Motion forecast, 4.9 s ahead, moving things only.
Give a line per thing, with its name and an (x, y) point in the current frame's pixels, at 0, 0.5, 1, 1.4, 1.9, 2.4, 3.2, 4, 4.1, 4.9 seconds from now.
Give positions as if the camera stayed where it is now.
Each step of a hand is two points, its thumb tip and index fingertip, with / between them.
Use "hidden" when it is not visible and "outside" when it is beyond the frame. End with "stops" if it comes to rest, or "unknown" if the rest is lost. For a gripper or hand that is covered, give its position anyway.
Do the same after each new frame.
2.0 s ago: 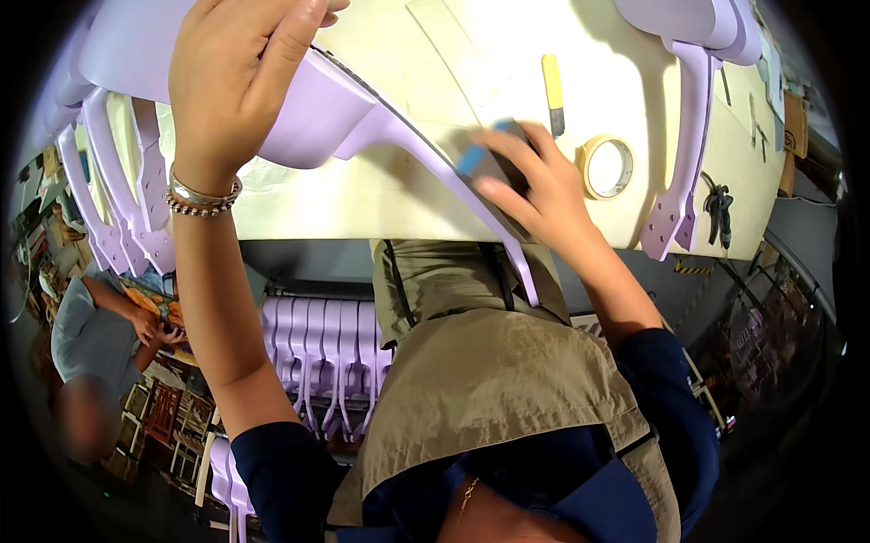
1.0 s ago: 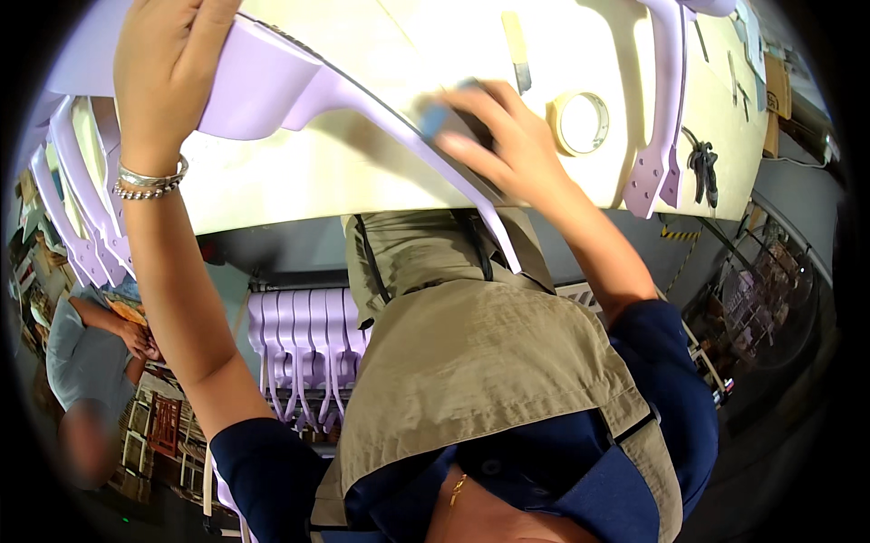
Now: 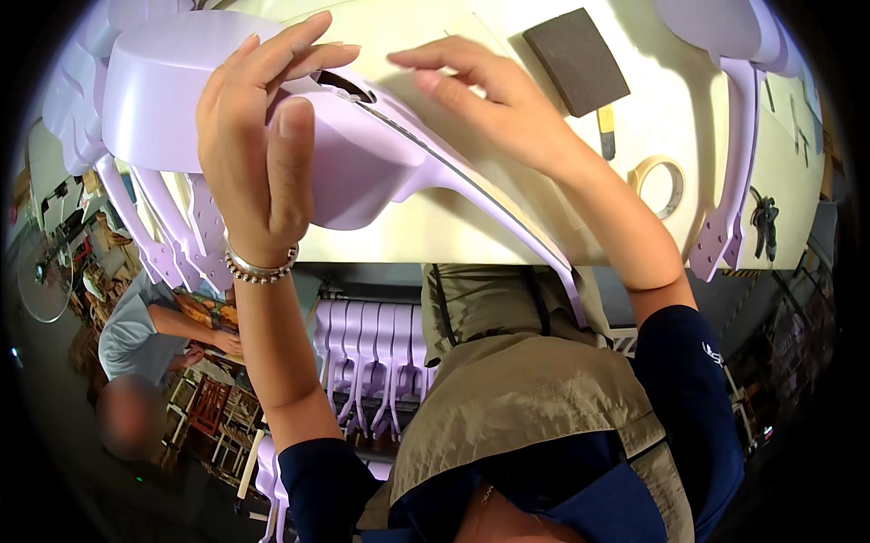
lavender ukulele: (326, 156) (318, 130) (298, 135) (332, 153) (326, 177) (320, 176) (356, 181) (369, 171) (375, 176) (380, 175)
left hand: (291, 93)/(313, 21) (292, 85)/(311, 7) (316, 173)/(311, 120) (372, 236)/(372, 182) (370, 252)/(371, 237) (367, 248)/(367, 220) (332, 137)/(349, 78) (338, 119)/(353, 56) stops
right hand: (424, 88)/(405, 63) (393, 108)/(377, 95) (496, 245)/(494, 181) (544, 271)/(545, 204) (548, 280)/(543, 217) (524, 288)/(530, 218) (461, 138)/(454, 123) (425, 105)/(432, 98) (425, 92)/(427, 82) (411, 102)/(418, 95)

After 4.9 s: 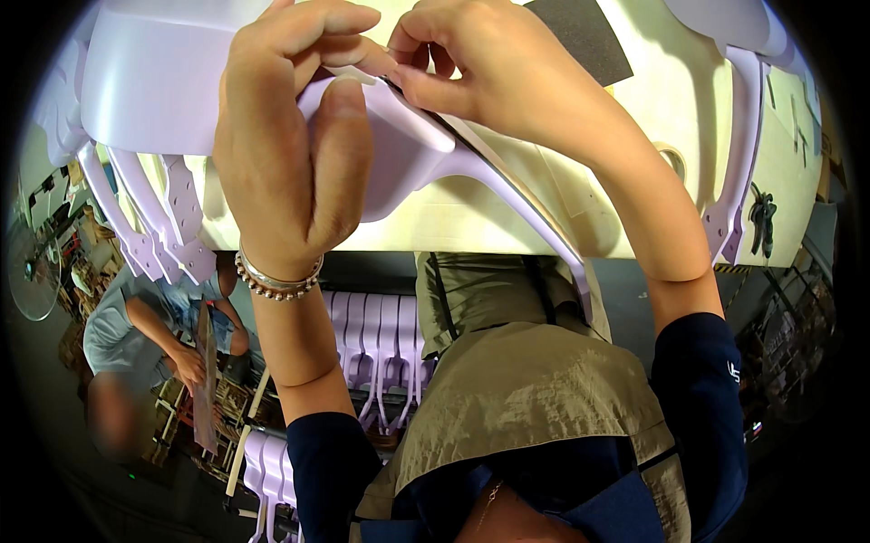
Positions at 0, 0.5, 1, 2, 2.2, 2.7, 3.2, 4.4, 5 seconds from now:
lavender ukulele: (374, 143) (364, 128) (375, 112) (364, 124) stops
left hand: (323, 82)/(349, 4) (323, 85)/(339, 13) (324, 67)/outside (322, 64)/outside (324, 65)/outside (324, 62)/outside (322, 64)/outside (325, 70)/outside (320, 75)/outside
right hand: (409, 71)/(416, 66) outside (625, 121)/(619, 111) (458, 68)/(436, 59) (444, 65)/(428, 58) (441, 75)/(435, 69) (435, 74)/(433, 72) (448, 75)/(446, 73) (459, 83)/(462, 78)

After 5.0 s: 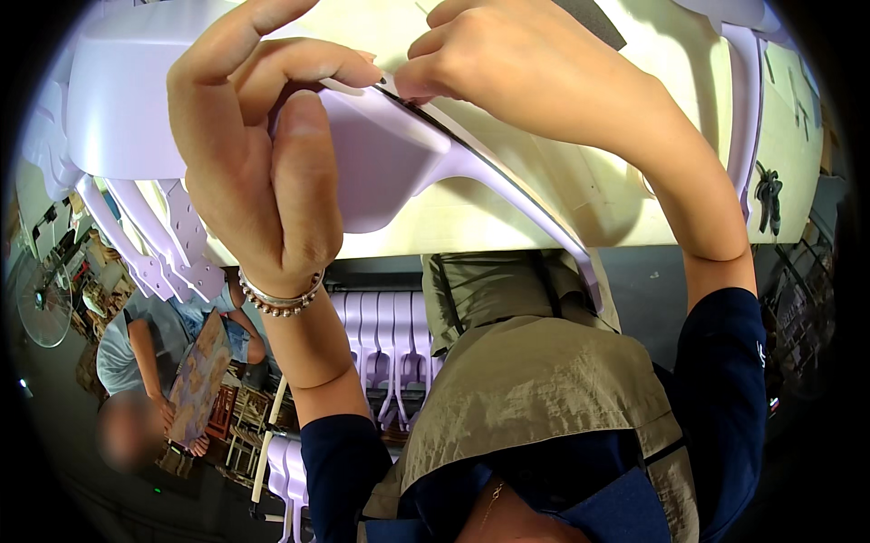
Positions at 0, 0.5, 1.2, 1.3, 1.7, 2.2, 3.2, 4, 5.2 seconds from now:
lavender ukulele: (348, 149) (348, 147) (346, 150) (347, 147) (343, 133) (307, 95) (358, 324) (499, 479) (500, 510)
yellow-handled blade: hidden hidden hidden (445, 51) (405, 0) (415, 8) stops
left hand: (291, 104)/outside (292, 109)/outside (295, 110)/(276, 0) (292, 106)/outside (293, 96)/(284, 9) (248, 160)/(264, 94) (382, 404)/(362, 411) outside/(494, 540) outside
right hand: (443, 86)/(446, 81) (433, 81)/(423, 81) (453, 88)/(424, 76) (437, 84)/(403, 52) (376, 1)/outside (508, 213)/(513, 169) (388, 436)/(351, 463) (387, 376)/(376, 395) (396, 372)/(386, 384)

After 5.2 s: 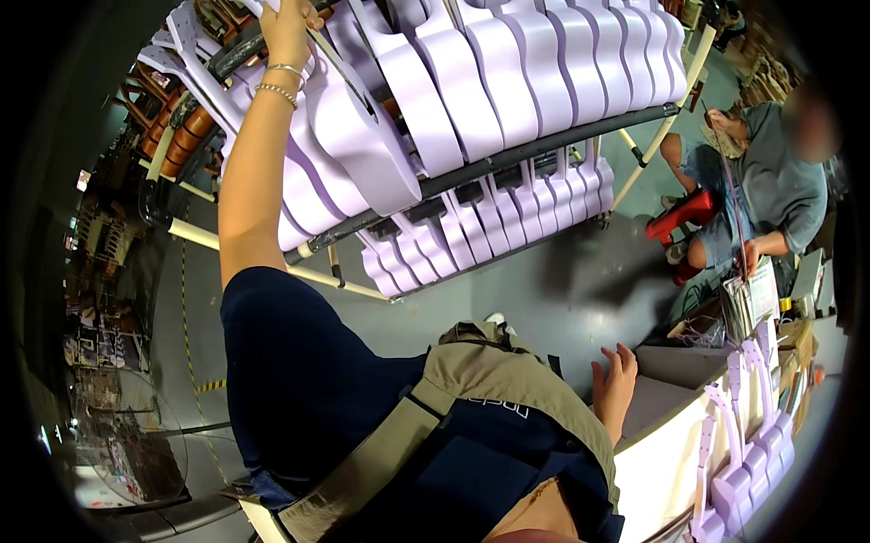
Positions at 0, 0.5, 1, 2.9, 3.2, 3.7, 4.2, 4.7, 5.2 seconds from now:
lavender ukulele: (353, 129) (372, 120) (377, 121) hidden hidden hidden hidden hidden hidden
lavender ukulele: (315, 166) (315, 166) (335, 141) (652, 411) (649, 422) (617, 447) (632, 431) (644, 427) (628, 416)
left hand: outside outside/(323, 4) (308, 48)/(275, 57) (755, 338)/(754, 344) (757, 364)/(752, 369) (747, 432)/(747, 428) (723, 460)/(736, 446) (742, 418)/(749, 402) (713, 353)/(703, 363)
right hand: (598, 366)/(607, 351) (584, 363)/(594, 349) (582, 363)/(591, 349) (609, 525)/(624, 487) (593, 538)/(609, 501) (564, 539)/(583, 506) (578, 493)/(579, 502) (586, 493)/(590, 518) (601, 497)/(617, 531)

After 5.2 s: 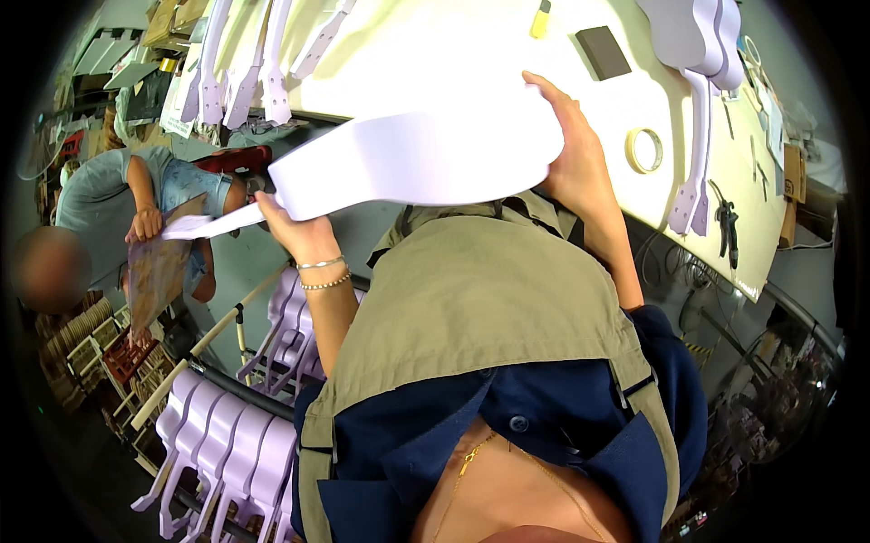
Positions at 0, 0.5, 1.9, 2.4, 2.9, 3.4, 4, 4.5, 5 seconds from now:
lavender ukulele: (401, 156) (369, 177) (448, 75) (378, 81) (383, 119) (385, 115) (394, 115) (413, 122) (445, 107)
left hand: (258, 187)/(277, 167) (322, 177)/(341, 159) (415, 35)/outside (260, 71)/(265, 47) (249, 146)/(269, 128) (240, 152)/(261, 129) (253, 145)/(270, 112) (284, 153)/(298, 108) (299, 118)/(294, 60)
right hand: (509, 156)/(529, 75) (467, 203)/(449, 134) (493, 132)/(542, 40) (559, 87)/(555, 69) (566, 99)/(517, 87) (575, 101)/(522, 86) (583, 111)/(533, 94) (542, 147)/(545, 114) (566, 131)/(557, 115)

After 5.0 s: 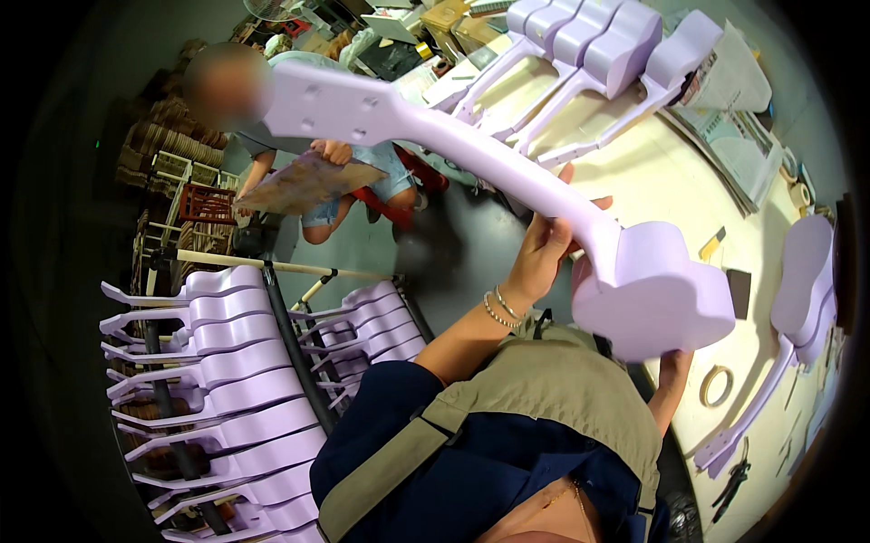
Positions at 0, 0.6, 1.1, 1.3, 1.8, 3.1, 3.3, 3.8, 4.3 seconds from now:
lavender ukulele: (618, 271) (620, 260) (568, 250) (492, 243) (481, 243) (682, 277) (680, 276) (679, 266) (718, 266)
lavender-painted tape strip: hidden hidden hidden hidden hidden (747, 111) (740, 107) (716, 102) (634, 281)
left hand: (564, 221)/(570, 172) (540, 207)/(558, 168) (534, 214)/(529, 174) (507, 195)/(491, 166) (508, 197)/(486, 166) (741, 100)/(732, 68) (731, 98)/(730, 68) (707, 84)/(709, 82) (565, 311)/(545, 298)
right hand: (674, 338)/(675, 322) (686, 327)/(666, 309) (665, 306)/(621, 304) (668, 297)/(617, 294) (665, 287)/(621, 283) (672, 195)/(709, 158) (664, 192)/(705, 157) (697, 195)/(697, 150) (791, 174)/(773, 147)

